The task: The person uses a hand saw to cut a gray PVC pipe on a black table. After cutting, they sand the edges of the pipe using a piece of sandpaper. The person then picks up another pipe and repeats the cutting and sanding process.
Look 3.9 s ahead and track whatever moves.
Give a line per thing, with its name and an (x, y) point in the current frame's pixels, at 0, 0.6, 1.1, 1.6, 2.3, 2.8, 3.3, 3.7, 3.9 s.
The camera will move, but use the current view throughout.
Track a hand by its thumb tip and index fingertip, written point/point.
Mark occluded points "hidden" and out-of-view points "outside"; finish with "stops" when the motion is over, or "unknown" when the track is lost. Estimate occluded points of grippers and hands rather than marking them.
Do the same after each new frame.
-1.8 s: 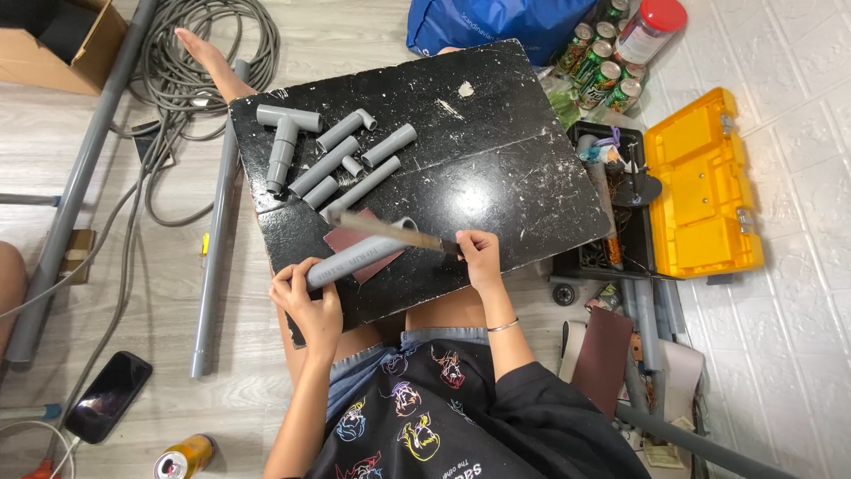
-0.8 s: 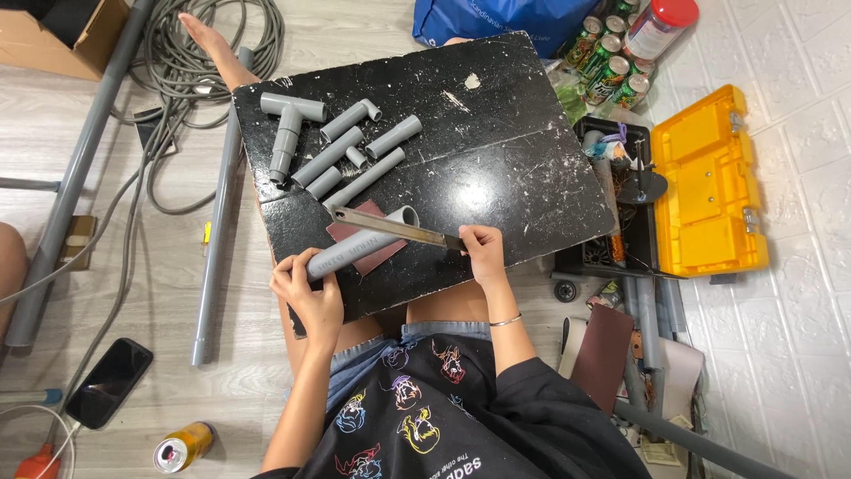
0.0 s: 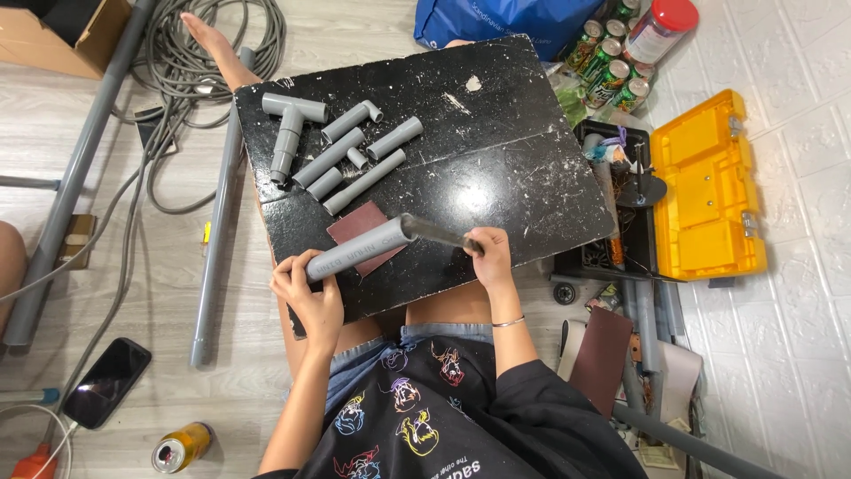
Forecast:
gray PVC pipe: (360, 247) (365, 253) (361, 254) (347, 237) (287, 291) (249, 329) (249, 381) (320, 361) (337, 339)
flat metal file with black handle: (443, 236) (410, 209) (415, 225) (463, 148) (522, 251) (478, 334) (450, 361) (416, 353) (412, 337)
left hand: (328, 270)/(322, 256) (330, 271)/(323, 258) (328, 270)/(320, 258) (329, 267)/(315, 250) (235, 267)/(217, 277) (174, 311)/(165, 323) (141, 357)/(147, 366) (230, 327)/(247, 338) (266, 305)/(273, 307)
right hand: (470, 230)/(476, 245) (465, 226)/(464, 244) (458, 229)/(462, 249) (477, 216)/(465, 226) (582, 298)/(575, 284) (563, 355)/(557, 344) (561, 367)/(549, 356) (507, 357)/(493, 341) (488, 340)/(475, 332)

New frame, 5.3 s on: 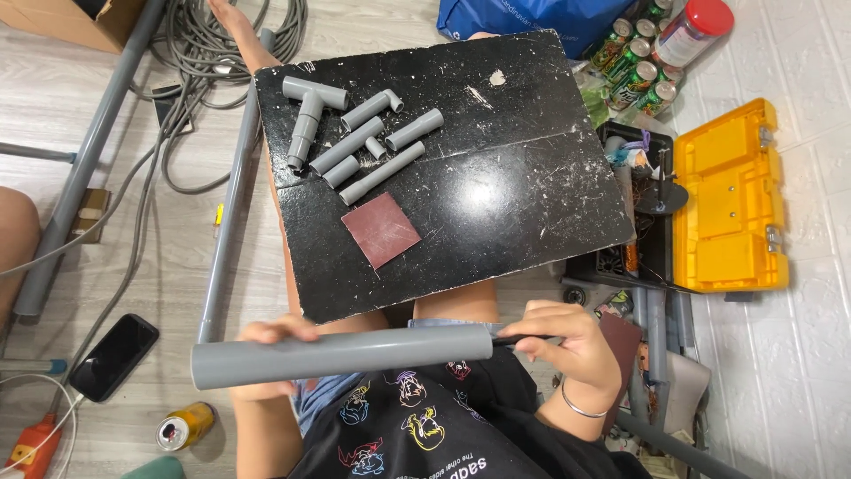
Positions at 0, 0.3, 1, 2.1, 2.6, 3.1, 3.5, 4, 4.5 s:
gray PVC pipe: (343, 354) (336, 386) (254, 335) (246, 317) (255, 319) (264, 377) (253, 328) (247, 304) (204, 315)
flat metal file with black handle: (432, 341) (420, 362) (417, 328) (410, 317) (411, 322) (410, 356) (404, 327) (411, 300) (432, 309)
left hand: (295, 391)/(269, 337) (420, 399)/(435, 361) (362, 349)/(347, 310) (354, 335)/(344, 304) (362, 342)/(354, 302) (357, 392)/(357, 372) (357, 345)/(351, 305) (345, 312)/(338, 293) (295, 309)/(290, 283)
right hand: (513, 350)/(504, 336) (490, 358)/(478, 348) (517, 347)/(501, 328) (495, 341)/(496, 311) (504, 335)/(499, 326) (503, 359)/(495, 349) (485, 345)/(475, 314) (503, 314)/(504, 312) (519, 333)/(522, 322)

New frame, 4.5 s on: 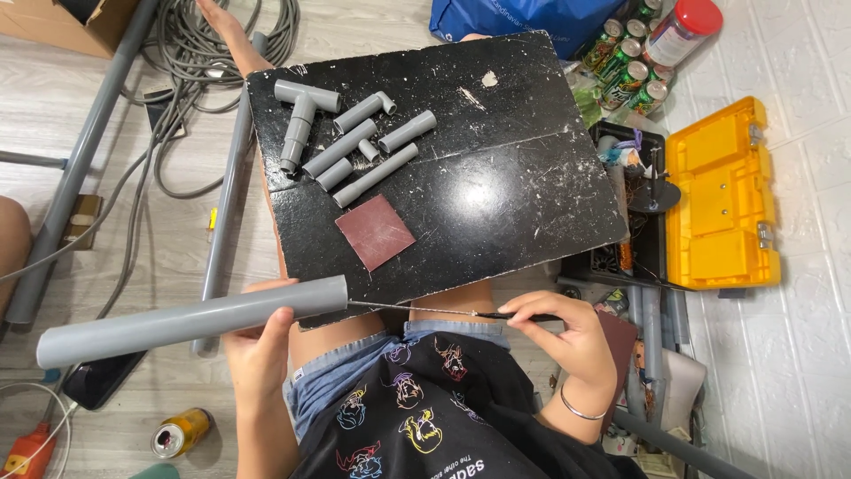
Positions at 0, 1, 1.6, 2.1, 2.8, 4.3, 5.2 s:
gray PVC pipe: (197, 321) (296, 342) (265, 341) (195, 356) (154, 380) (165, 382) (211, 375)
flat metal file with black handle: (425, 310) (386, 337) (380, 332) (377, 335) (464, 324) (481, 295) (503, 330)
left hand: (289, 312)/(283, 287) (388, 366)/(388, 321) (365, 366)/(369, 321) (309, 375)/(304, 327) (259, 380)/(247, 330) (276, 374)/(260, 326) (323, 338)/(303, 294)
right hand: (512, 332)/(516, 320) (464, 346)/(463, 341) (476, 345)/(461, 315) (500, 339)/(483, 324) (594, 325)/(572, 310) (609, 285)/(591, 285) (623, 295)/(601, 295)

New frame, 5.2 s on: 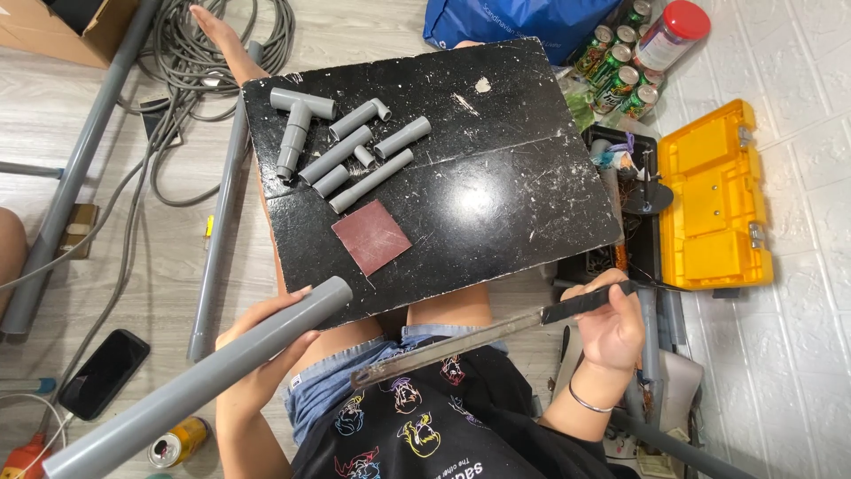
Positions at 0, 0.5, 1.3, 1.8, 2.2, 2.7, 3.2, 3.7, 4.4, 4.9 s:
gray PVC pipe: (206, 378) (190, 382) (204, 339) (243, 336) (282, 349) (278, 347) (287, 365) (257, 355) (262, 354) (285, 361)
flat metal file with black handle: (499, 330) (485, 301) (497, 279) (456, 306) (399, 320) (386, 335) (407, 328) (422, 323) (409, 330) (380, 340)
left hand: (319, 340)/(298, 296) (300, 361)/(280, 317) (279, 345)/(272, 301) (351, 351)/(346, 310) (380, 361)/(378, 315) (381, 367)/(377, 318) (386, 371)/(384, 330) (357, 372)/(350, 322) (362, 374)/(358, 328) (385, 375)/(381, 335)
right hand: (616, 292)/(595, 293) (609, 281)/(588, 281) (620, 272)/(598, 274) (574, 280)/(549, 285) (498, 306)/(481, 293) (470, 347)/(449, 337) (504, 304)/(482, 295) (521, 307)/(503, 295) (503, 323)/(486, 312) (462, 332)/(446, 321)

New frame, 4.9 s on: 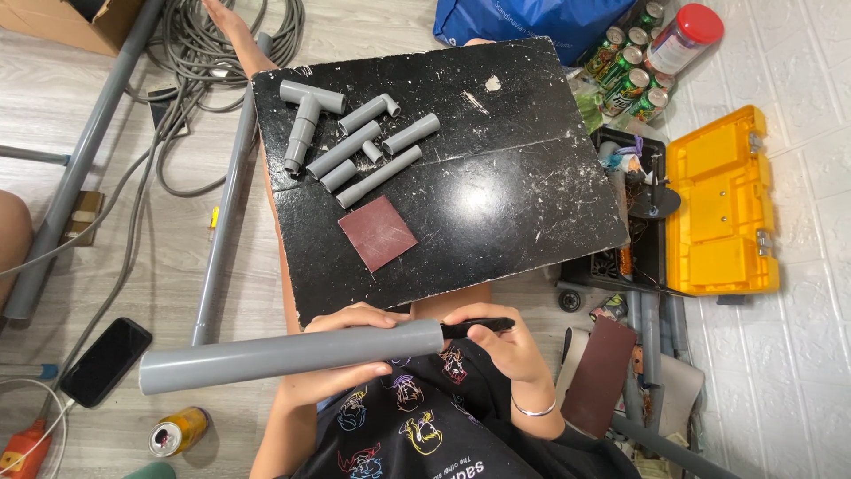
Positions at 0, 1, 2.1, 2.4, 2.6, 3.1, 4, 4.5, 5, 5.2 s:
gray PVC pipe: (293, 354) (257, 352) (280, 352) (263, 355) (266, 356) (306, 357) (236, 321) (350, 227) (356, 218) (353, 211)
flat metal file with black handle: (386, 337) (452, 321) (425, 323) (462, 319) (454, 321) (392, 340) (559, 177) (408, 200) (436, 192) (375, 208)
left hand: (392, 372)/(389, 332) (362, 370)/(356, 323) (380, 370)/(380, 324) (366, 372)/(362, 326) (369, 372)/(363, 325) (402, 368)/(404, 322) (341, 291)/(324, 269) (342, 254)/(348, 235) (354, 252)/(342, 217) (375, 263)/(338, 216)
right hand: (469, 332)/(452, 320) (568, 298)/(540, 303) (538, 306)/(514, 301) (592, 292)/(560, 303) (581, 293)/(549, 305) (476, 327)/(455, 326) (553, 278)/(555, 246) (460, 282)/(442, 257) (451, 220)/(442, 207) (419, 234)/(427, 226)

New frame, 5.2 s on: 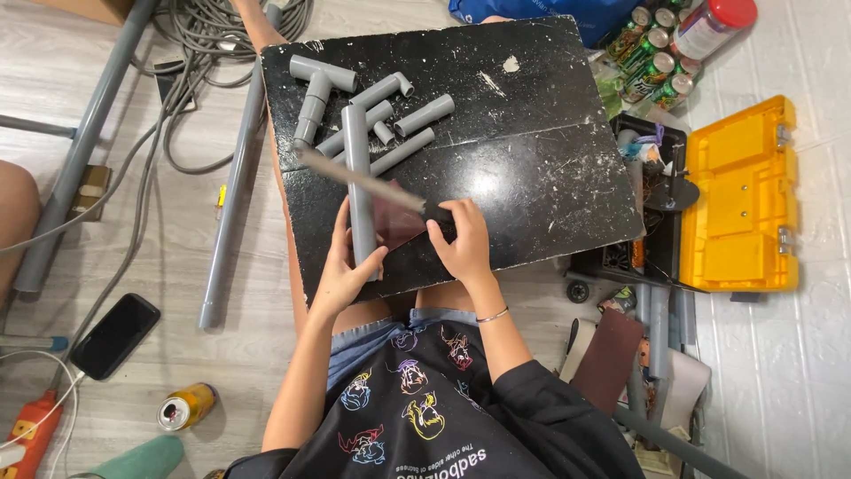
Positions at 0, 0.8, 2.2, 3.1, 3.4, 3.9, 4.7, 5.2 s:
gray PVC pipe: (360, 193) (388, 192) (360, 179) (364, 182) (366, 183) (372, 183) stops
flat metal file with black handle: (383, 190) (379, 201) (358, 247) (363, 250) (364, 252) (363, 247) stops
left hand: (382, 248)/(344, 198) (395, 258)/(368, 210) (380, 247)/(347, 204) (389, 254)/(349, 205) (392, 258)/(351, 203) (393, 249)/(360, 200) stops
right hand: (427, 218)/(437, 210) (440, 208)/(449, 223) (414, 236)/(432, 239) (420, 233)/(435, 242) stops

